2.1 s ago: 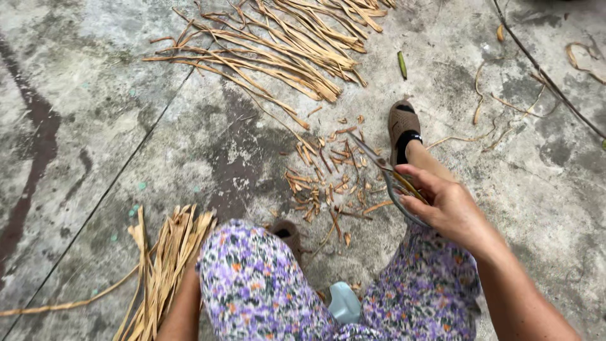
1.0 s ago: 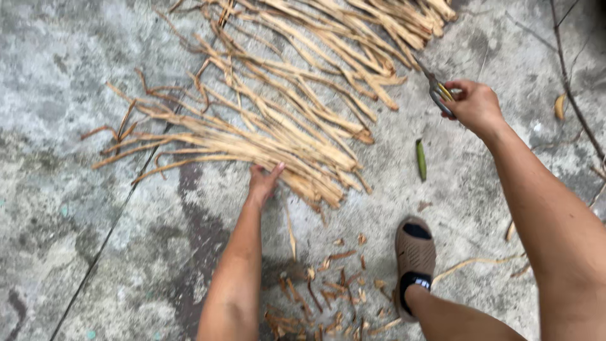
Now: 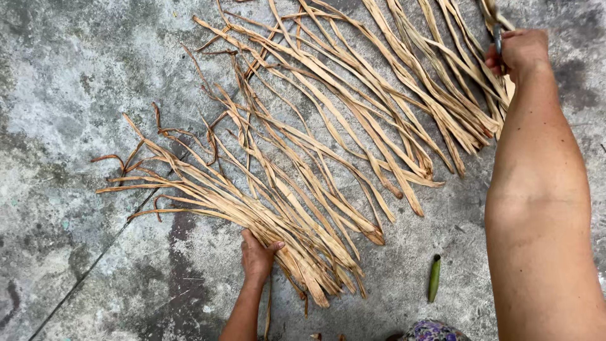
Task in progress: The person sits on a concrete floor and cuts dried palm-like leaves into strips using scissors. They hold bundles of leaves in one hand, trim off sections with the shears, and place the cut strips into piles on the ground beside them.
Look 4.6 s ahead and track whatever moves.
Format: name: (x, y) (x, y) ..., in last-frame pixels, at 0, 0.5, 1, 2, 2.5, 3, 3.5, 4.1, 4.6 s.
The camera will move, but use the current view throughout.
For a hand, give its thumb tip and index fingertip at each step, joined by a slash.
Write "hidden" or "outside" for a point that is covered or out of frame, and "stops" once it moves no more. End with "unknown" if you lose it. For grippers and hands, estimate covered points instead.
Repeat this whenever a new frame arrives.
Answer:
metal scissors: (496, 32) (342, 183) outside outside outside outside outside outside outside
large pile of dried leaves: (327, 142) (251, 229) (176, 317) outside stops
left hand: (285, 240)/(251, 228) (276, 263)/(250, 245) outside/(235, 320) outside outside outside unknown
right hand: (493, 34)/(489, 27) (342, 188)/(332, 176) outside/(229, 331) outside outside outside outside outside outside

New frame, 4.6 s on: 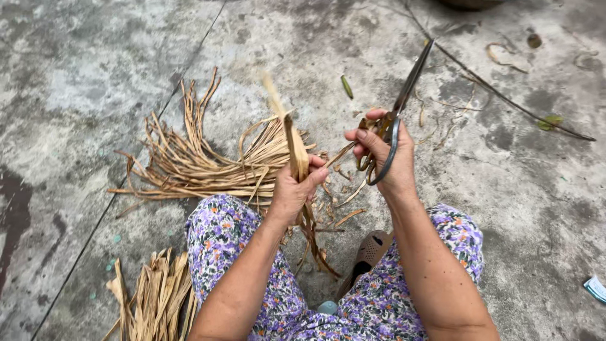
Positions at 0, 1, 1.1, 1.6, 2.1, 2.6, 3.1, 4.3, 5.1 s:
metal scissors: (393, 121) (367, 193) (368, 189) (404, 172) (411, 150) (376, 163) (395, 152) (347, 176) (390, 151)
small bunch of dried leaves: (301, 178) (309, 172) (314, 173) (328, 175) (334, 190) (322, 176) (323, 186) (320, 176) (330, 183)
left hand: (322, 170)/(321, 164) (328, 163)/(331, 162) (334, 166)/(337, 165) (341, 171)/(351, 174) (345, 192)/(358, 194) (332, 179)/(340, 175) (340, 180)/(342, 181) (329, 165)/(330, 163) (344, 176)/(348, 177)
right hand: (360, 129)/(368, 116) (348, 205)/(354, 187) (353, 207)/(360, 190) (376, 187)/(385, 173) (377, 160)/(390, 144) (357, 176)/(370, 150) (366, 169)/(374, 148) (330, 195)/(341, 173) (362, 161)/(375, 144)

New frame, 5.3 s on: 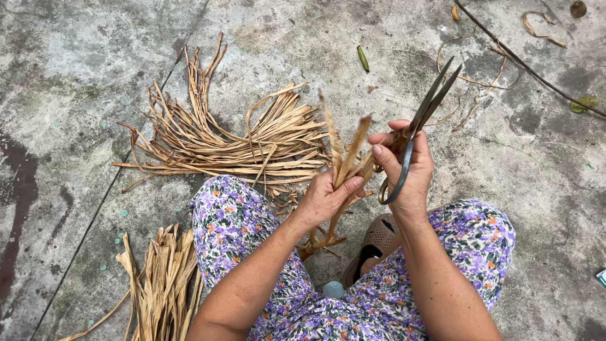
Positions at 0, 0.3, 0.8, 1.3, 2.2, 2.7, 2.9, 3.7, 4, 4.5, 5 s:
metal scissors: (409, 134) (389, 140) (413, 139) (396, 146) (347, 169) (347, 171) (362, 157) (389, 143) (381, 149) (358, 156) (359, 173)
small bunch of dried leaves: (343, 180) (344, 179) (345, 178) (331, 178) (314, 171) (314, 171) (318, 172) (330, 179) (314, 179) (319, 175) (291, 164)
left hand: (359, 179)/(362, 175) (358, 182)/(360, 183) (355, 180)/(360, 171) (352, 179)/(352, 178) (329, 155)/(328, 151) (330, 156)/(328, 154) (332, 156)/(332, 156) (344, 175)/(344, 163) (313, 149)/(322, 152) (338, 164)/(340, 157) (313, 154)/(312, 150)
right hand: (375, 147)/(391, 127) (363, 155)/(378, 134) (376, 153)/(392, 128) (362, 162)/(373, 131) (324, 190)/(347, 157) (329, 185)/(342, 166) (340, 171)/(350, 154) (356, 160)/(368, 143) (353, 162)/(364, 147) (338, 171)/(349, 148) (345, 196)/(355, 163)

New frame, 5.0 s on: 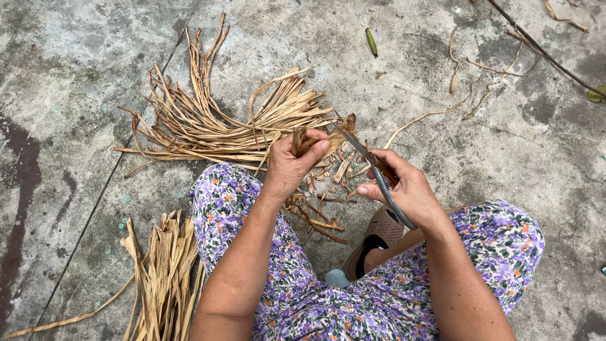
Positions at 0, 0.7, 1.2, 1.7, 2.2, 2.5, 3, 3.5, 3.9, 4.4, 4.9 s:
metal scissors: (374, 166) (377, 157) (378, 147) (319, 192) (309, 223) (309, 234) (354, 169) (365, 157) (371, 154) (375, 153) (371, 162)
small bunch of dried leaves: (303, 156) (318, 155) (367, 140) (312, 156) (296, 149) (297, 158) (280, 130) (303, 139) (303, 135) (301, 133) (289, 129)
left hand: (326, 145)/(325, 141) (336, 145)/(337, 151) (312, 135)/(322, 134) (310, 111)/(326, 112) (279, 71)/(296, 73) (284, 72)/(301, 75) (290, 91)/(307, 99) (316, 128)/(329, 136) (314, 122)/(327, 123) (312, 120)/(328, 117) (299, 117)/(314, 113)
right hand: (359, 191)/(369, 155) (344, 180)/(360, 152) (352, 146)/(363, 135) (314, 198)/(312, 182) (322, 238)/(308, 220) (330, 243)/(312, 226) (344, 183)/(344, 162) (348, 169)/(356, 142) (353, 168)/(361, 145) (360, 166)/(364, 144) (360, 169)/(358, 152)

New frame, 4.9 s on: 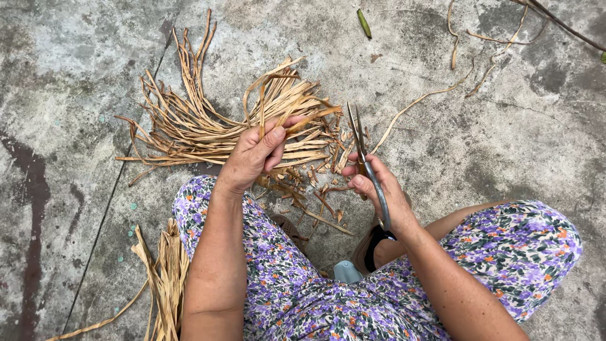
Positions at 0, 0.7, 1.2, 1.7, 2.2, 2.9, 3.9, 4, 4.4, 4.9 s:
metal scissors: (365, 168) (358, 169) (371, 163) (411, 173) (386, 182) (380, 189) (375, 181) (380, 178) (385, 160) (440, 121)
small bunch of dried leaves: (275, 142) (282, 163) (293, 174) (319, 184) (324, 195) (328, 192) (329, 189) (330, 188) (330, 133) (382, 157)
left hand: (283, 129)/(300, 121) (282, 155)/(305, 152) (285, 179)/(309, 182) (314, 190)/(334, 196) (329, 198)/(346, 205) (333, 193)/(349, 198) (331, 193)/(344, 198) (331, 191)/(344, 195) (340, 131)/(351, 139) (382, 194)/(382, 154)
right hand: (354, 177)/(352, 157) (359, 175)/(341, 166) (368, 175)/(358, 160) (390, 186)/(388, 154) (387, 211)/(376, 180) (383, 217)/(369, 193) (371, 205)/(363, 185) (373, 198)/(368, 181) (348, 193)/(367, 157) (404, 122)/(414, 108)

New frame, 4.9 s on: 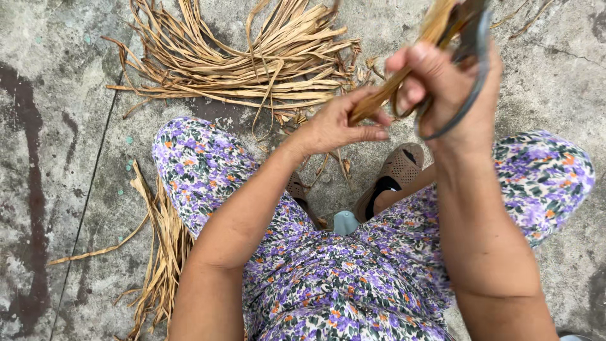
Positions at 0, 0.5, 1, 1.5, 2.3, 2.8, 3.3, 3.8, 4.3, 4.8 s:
metal scissors: (464, 43) (552, 12) (585, 46) (603, 55) (420, 108) (438, 80) (422, 83) (435, 68) (401, 83) (509, 64)
small bunch of dried leaves: (388, 90) (307, 81) (325, 124) (338, 131) (271, 91) (223, 128) (206, 137) (33, 184) (59, 290) hidden
left hand: (383, 135)/(390, 90) (313, 77)/(322, 82) (342, 134)/(341, 140) (352, 146)/(343, 149) (283, 81)/(296, 82) (235, 132)/(251, 131) (218, 142)/(236, 144) (11, 178)/(12, 168) (51, 276)/(66, 266) (134, 84)/(140, 83)
right hand: (420, 42)/(435, 25) outside (552, 43)/(564, 27) (556, 68)/(570, 49) (409, 109)/(404, 98) (428, 82)/(412, 82) (402, 92)/(401, 90) (421, 74)/(411, 74) (396, 79)/(392, 81) (533, 55)/(513, 48)

